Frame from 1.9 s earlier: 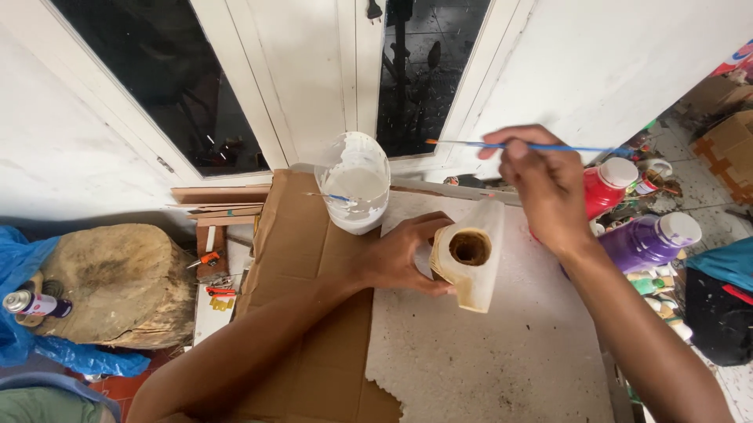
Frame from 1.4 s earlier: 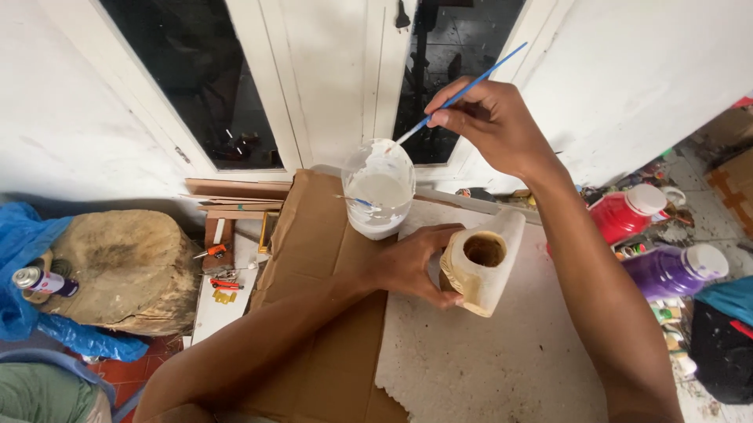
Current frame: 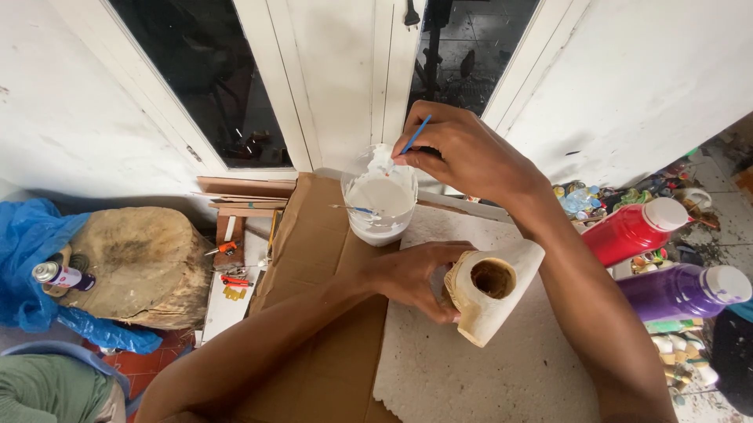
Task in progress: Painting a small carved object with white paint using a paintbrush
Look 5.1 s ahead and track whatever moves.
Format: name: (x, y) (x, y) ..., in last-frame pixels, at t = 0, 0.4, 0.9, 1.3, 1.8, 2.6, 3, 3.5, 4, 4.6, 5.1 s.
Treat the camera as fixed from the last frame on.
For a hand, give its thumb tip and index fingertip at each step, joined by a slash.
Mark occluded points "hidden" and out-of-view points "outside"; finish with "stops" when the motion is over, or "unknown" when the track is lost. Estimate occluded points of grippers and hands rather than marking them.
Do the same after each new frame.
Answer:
blue-handled paintbrush: (408, 143) (403, 144) (407, 138) (412, 131) (415, 140) (409, 151) (414, 143) (407, 154) (420, 144) (400, 158) (438, 115)
left hand: (458, 320)/(480, 277) (458, 322)/(483, 278) (457, 326)/(485, 281) (454, 326)/(484, 278) (456, 338)/(489, 279) (458, 337)/(490, 277) (459, 336)/(489, 279) (458, 338)/(488, 278) (457, 339)/(487, 278) (456, 337)/(486, 279) (459, 331)/(489, 281)
right hand: (398, 160)/(406, 163) (397, 162)/(404, 163) (397, 154)/(395, 158) (405, 154)/(402, 149) (410, 148)/(405, 148) (407, 159)/(401, 157) (404, 151)/(411, 149) (397, 161)/(412, 161) (405, 149)/(423, 158) (386, 156)/(410, 161) (434, 105)/(432, 114)

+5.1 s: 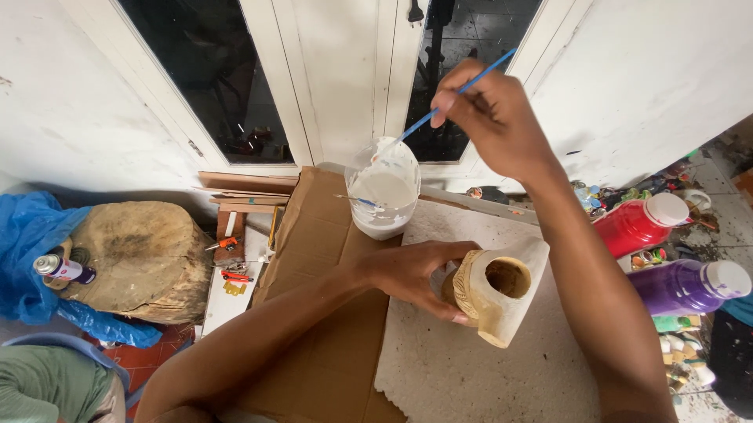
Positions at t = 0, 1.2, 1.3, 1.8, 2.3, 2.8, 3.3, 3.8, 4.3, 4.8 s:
blue-handled paintbrush: (444, 107) (655, 224) (655, 233) (636, 230) (663, 243) (653, 263) (652, 267) (655, 239) stops
hollow carved wooden piece: (500, 289) (491, 227) (491, 224) (488, 217) (490, 215) (491, 215) (491, 215) (493, 217) stops
left hand: (461, 322)/(492, 274) (482, 268)/(488, 220) (482, 265)/(486, 218) (485, 255)/(483, 215) stops
right hand: (440, 97)/(438, 106) (642, 217)/(636, 216) (629, 228)/(620, 224) (623, 219)/(620, 223) (608, 234)/(606, 231) (600, 251)/(597, 249) (587, 255)/(583, 250) (596, 243)/(591, 242) stops

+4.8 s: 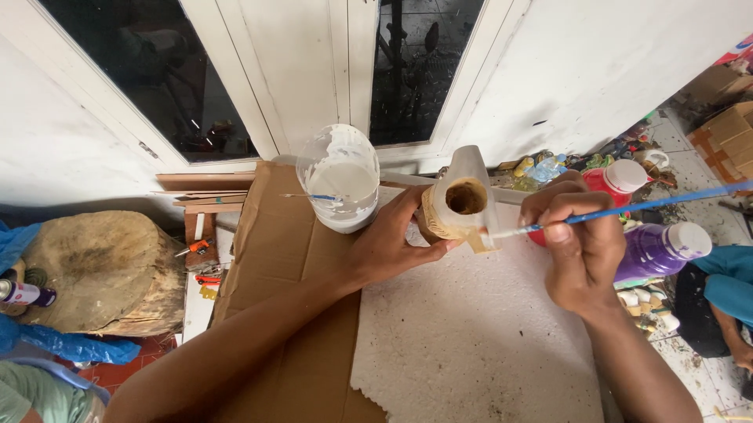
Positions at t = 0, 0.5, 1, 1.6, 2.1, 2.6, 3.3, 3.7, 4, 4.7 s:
blue-handled paintbrush: (614, 211) (617, 211) (615, 197) (615, 230) (616, 219) (620, 203) (616, 212) (612, 225) (611, 228) (614, 216)
right hand: (556, 222)/(551, 220) (564, 229)/(555, 226) (570, 211)/(564, 212) (552, 224)/(548, 224) (558, 218)/(556, 216) (562, 227)/(554, 224) (567, 217)/(562, 215) (554, 226)/(553, 223) (562, 228)/(559, 223) (567, 212)/(565, 213)

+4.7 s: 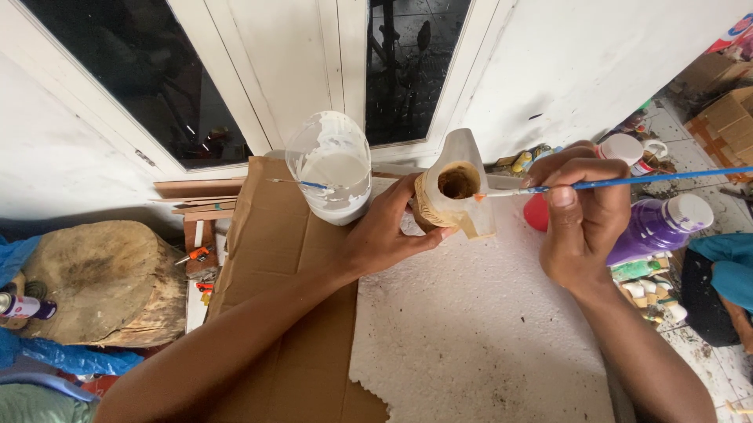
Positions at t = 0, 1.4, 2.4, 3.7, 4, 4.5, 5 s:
blue-handled paintbrush: (612, 183) (614, 172) (610, 180) (610, 180) (609, 192) (610, 213) (608, 229)
right hand: (563, 183)/(561, 184) (562, 198)/(557, 197) (554, 197)/(552, 197) (560, 201)/(557, 198) (553, 191)/(549, 194) (561, 212)/(555, 213) (560, 224)/(550, 224)

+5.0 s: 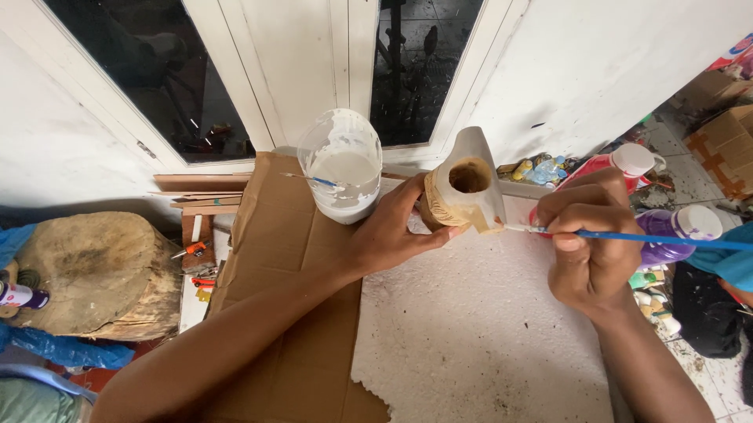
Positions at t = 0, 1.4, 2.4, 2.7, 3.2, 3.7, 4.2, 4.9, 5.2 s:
blue-handled paintbrush: (621, 236) (619, 219) (622, 203) (619, 208) (628, 154) (533, 66) (404, 52) (353, 92) (351, 103)
hollow carved wooden piece: (465, 186) (464, 185) (465, 187) (465, 186) (465, 196) (466, 241) (478, 258) stops
left hand: (455, 232)/(452, 184) (454, 234)/(450, 185) (454, 233)/(452, 184) (456, 232)/(451, 187) (456, 239)/(452, 188) (452, 276)/(460, 220) (454, 295)/(467, 239) (450, 289)/(463, 240) (451, 289)/(464, 241)
right hand: (573, 229)/(562, 230) (571, 212)/(562, 210) (576, 214)/(567, 214) (574, 205)/(565, 202) (606, 152)/(600, 162) (518, 65)/(495, 83) (393, 61)/(397, 49) (340, 111)/(337, 111) (342, 117)/(336, 120)

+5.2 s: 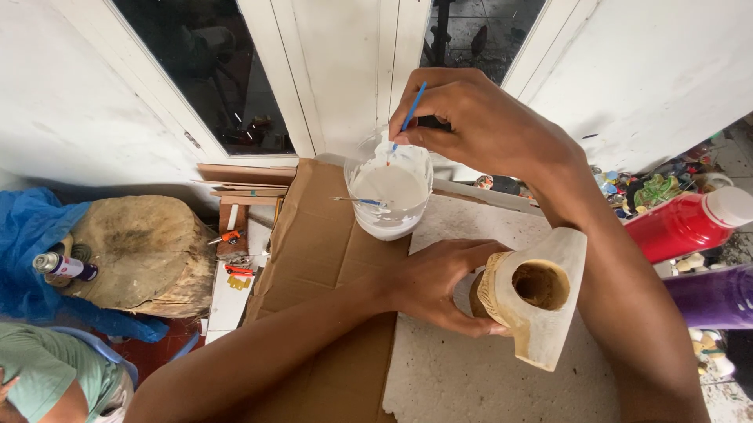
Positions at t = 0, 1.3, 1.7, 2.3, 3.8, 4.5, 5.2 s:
blue-handled paintbrush: (407, 122) (409, 120) (408, 129) (428, 82) (706, 235) (711, 302) (699, 308)
hollow carved wooden piece: (533, 296) (527, 293) (527, 294) (525, 291) (499, 229) (509, 205) (517, 205)
left hand: (500, 330)/(517, 277) (499, 328)/(511, 279) (500, 330)/(514, 278) (499, 327)/(511, 276) (492, 254)/(493, 197) (510, 248)/(499, 196) (511, 249)/(499, 200)
right hand: (397, 136)/(390, 138) (396, 138)/(399, 138) (396, 144)/(395, 145) (403, 100)/(419, 110) (648, 224)/(657, 217) (655, 285)/(665, 283) (620, 271)/(624, 267)

